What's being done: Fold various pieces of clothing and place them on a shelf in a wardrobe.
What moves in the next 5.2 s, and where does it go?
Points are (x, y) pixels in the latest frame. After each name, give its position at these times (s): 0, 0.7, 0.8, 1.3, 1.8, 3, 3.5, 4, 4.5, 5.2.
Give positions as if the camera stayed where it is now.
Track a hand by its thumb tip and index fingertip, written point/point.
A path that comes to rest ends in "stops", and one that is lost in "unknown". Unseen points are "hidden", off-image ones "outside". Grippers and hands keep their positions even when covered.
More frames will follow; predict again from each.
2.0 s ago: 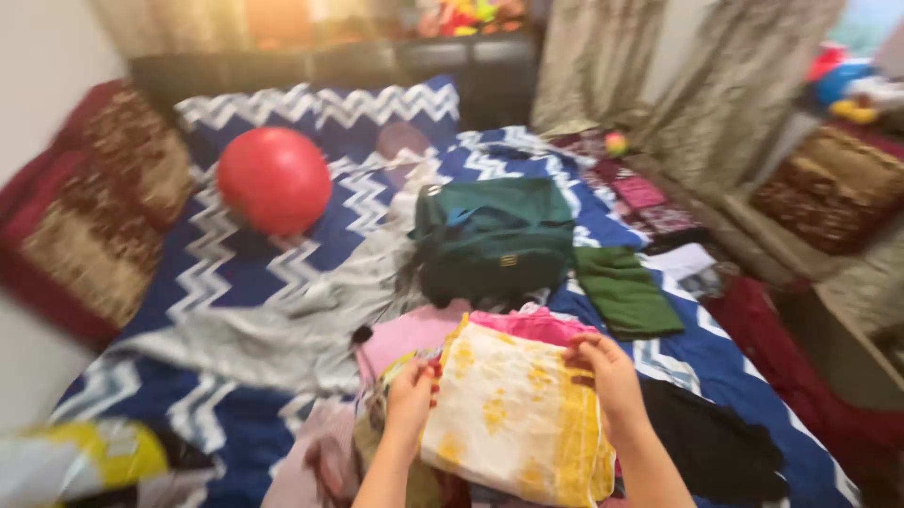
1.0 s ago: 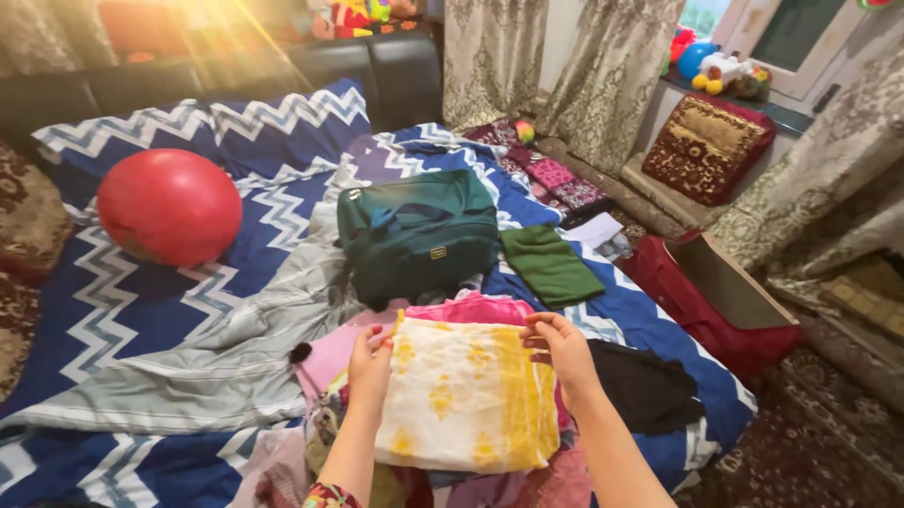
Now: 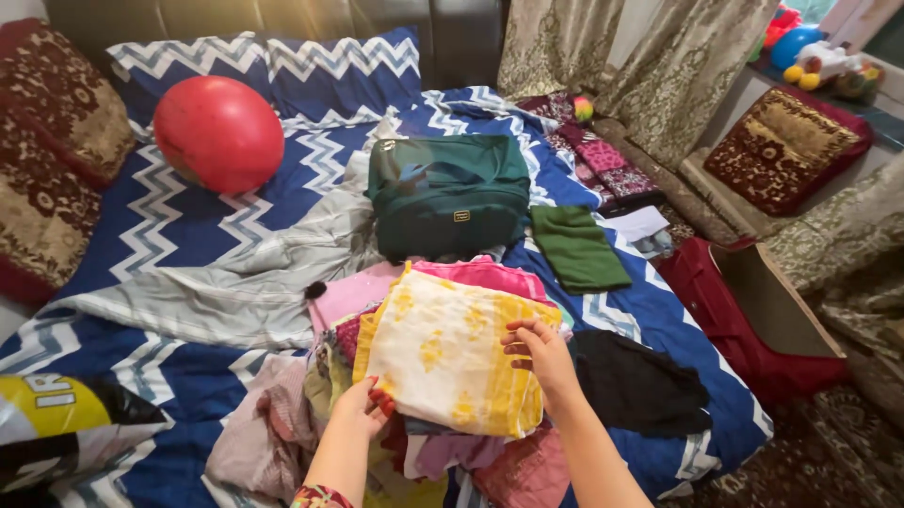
white and yellow tie-dye cloth: (452, 353) (454, 352) (451, 351) (479, 354) (522, 358) (614, 338) (605, 323) (607, 306) (557, 341) (590, 361)
pink tie-dye garment: (483, 277) (483, 277) (483, 277) (483, 277) (483, 277) (466, 307) (466, 318) (460, 316) (492, 332) (492, 332)
left hand: (374, 376)/(377, 380) (370, 377)/(375, 383) (368, 374)/(370, 381) (446, 372)/(460, 349) (495, 368)/(502, 363) (421, 371)/(456, 317) (438, 369)/(447, 325) (474, 314)/(466, 300) (531, 306)/(543, 298) (566, 271)/(546, 221)
right hand: (521, 331)/(510, 330) (526, 333)/(514, 330) (525, 334)/(514, 330) (510, 332)/(495, 334) (539, 341)/(529, 340) (647, 327)/(645, 307) (633, 315)/(632, 292) (641, 303)/(630, 282) (660, 324)/(683, 302) (662, 361)/(656, 335)

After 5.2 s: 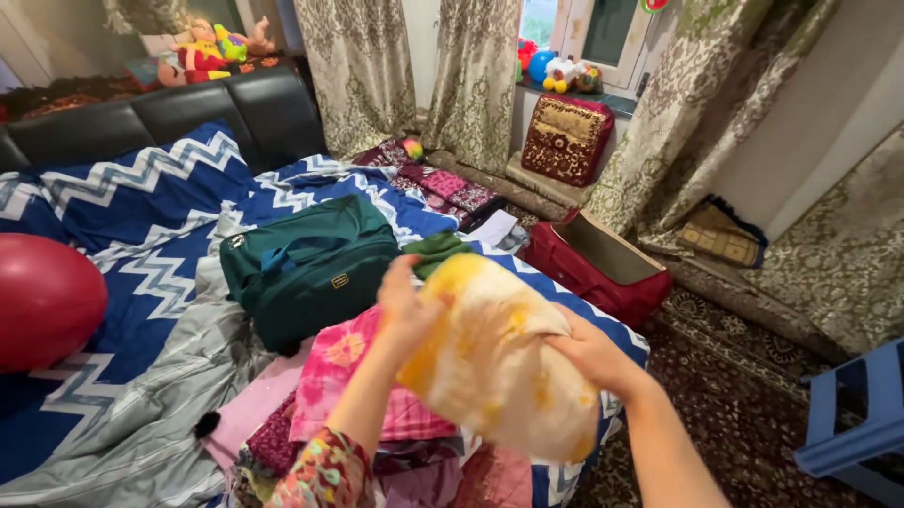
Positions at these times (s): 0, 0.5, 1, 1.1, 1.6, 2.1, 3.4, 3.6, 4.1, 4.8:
white and yellow tie-dye cloth: (497, 356) (564, 386) (574, 270) (590, 242) (573, 320) (578, 326) (802, 327) (888, 321) outside outside
left hand: (449, 291)/(416, 257) (486, 300)/(479, 287) (491, 190)/(489, 187) (501, 160)/(509, 154) (523, 262)/(529, 259) (491, 252)/(494, 257) (893, 286)/(862, 297) outside outside outside
right hand: (546, 329)/(534, 311) (628, 321)/(623, 308) (716, 248)/(694, 225) (725, 215)/(708, 209) (658, 295)/(641, 282) (687, 272)/(676, 279) outside outside outside outside

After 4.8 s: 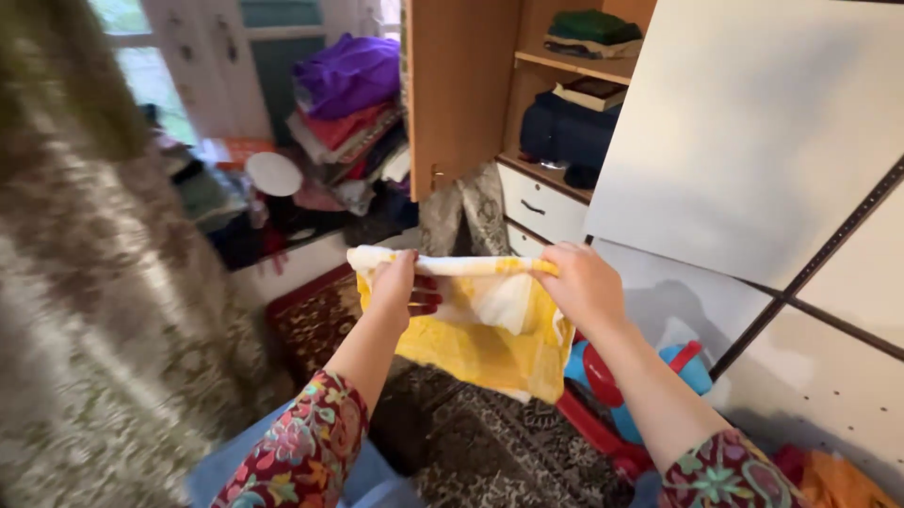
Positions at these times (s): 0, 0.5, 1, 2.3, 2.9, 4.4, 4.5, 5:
white and yellow tie-dye cloth: (473, 317) (491, 186) (498, 125) (537, 105) (575, 61) (596, 15) (587, 37) (576, 43)
white wardrobe door: (749, 134) (749, 134) (724, 127) hidden hidden hidden hidden hidden
left hand: (415, 252)/(423, 266) (469, 151)/(457, 167) (491, 88)/(493, 93) (529, 58)/(531, 65) (552, 19)/(548, 36) (560, 13)/(573, 16) (537, 41)/(545, 46) (529, 51)/(530, 60)
right hand: (531, 271)/(541, 265) (549, 160)/(556, 154) (574, 126)/(589, 108) (577, 97)/(579, 95) (617, 33)/(625, 31) (622, 28)/(622, 13) (608, 51)/(607, 42) (600, 61)/(597, 50)

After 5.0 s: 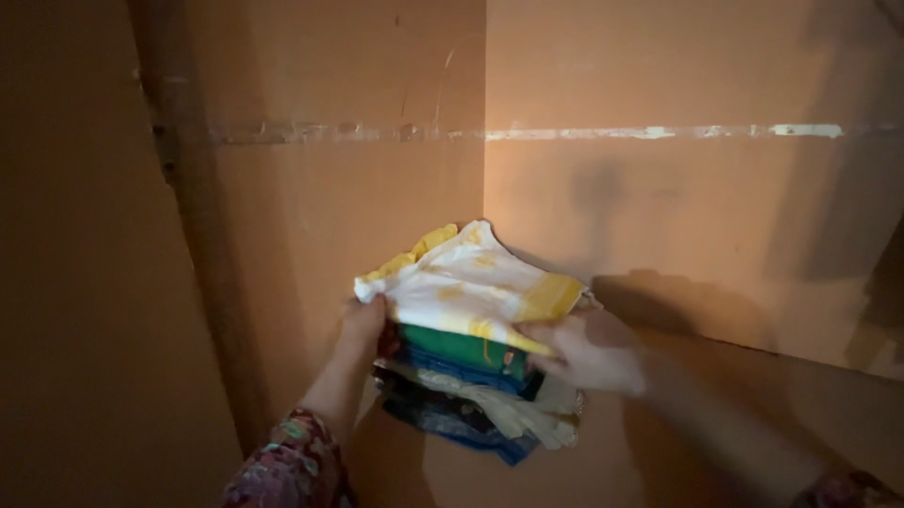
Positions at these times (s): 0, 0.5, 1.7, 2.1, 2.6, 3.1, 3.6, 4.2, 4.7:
white and yellow tie-dye cloth: (469, 289) (452, 338) (478, 226) (492, 250) (492, 250) hidden hidden hidden hidden
left hand: (380, 291)/(389, 302) (424, 279)/(414, 274) (396, 261)/(390, 232) (262, 439)/(269, 403) outside unknown
right hand: (541, 353)/(523, 320) (546, 298)/(542, 317) (528, 264)/(520, 238) (365, 439)/(368, 389) outside outside unknown

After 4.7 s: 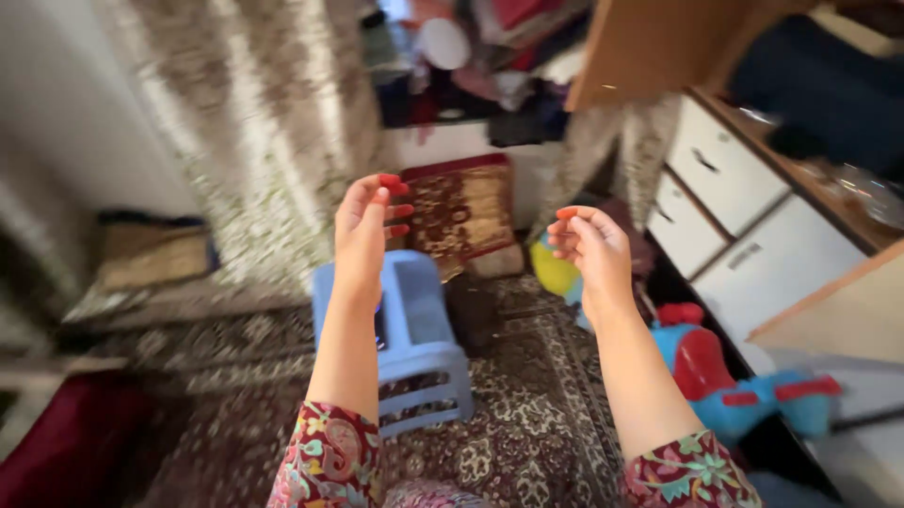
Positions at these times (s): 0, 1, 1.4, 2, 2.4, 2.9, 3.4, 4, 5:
left hand: (381, 193)/(395, 182) outside unknown
right hand: (576, 221)/(562, 218) (115, 456)/(94, 459) outside unknown

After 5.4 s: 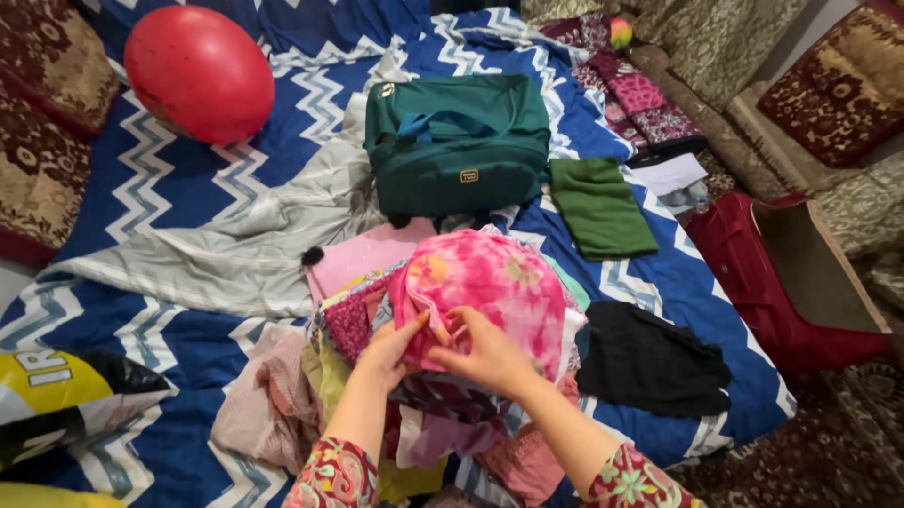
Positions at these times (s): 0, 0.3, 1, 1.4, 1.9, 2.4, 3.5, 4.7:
pink tie-dye garment: (483, 299) (470, 304) (566, 272) (506, 323) (456, 322) (452, 325) (473, 315) (505, 336)
left hand: (424, 313)/(430, 318) (425, 323)/(426, 310) (418, 228)/(447, 218) (370, 313)/(367, 321) (449, 308)/(458, 296) (434, 317)/(426, 285) (392, 293)/(383, 275) (475, 312)/(534, 300)
right hand: (437, 336)/(446, 319) (498, 313)/(502, 300) (762, 304)/(754, 298) (692, 339)/(685, 332) (486, 373)/(477, 363) (508, 319)/(509, 287) (548, 274)/(543, 272) (535, 367)/(536, 315)

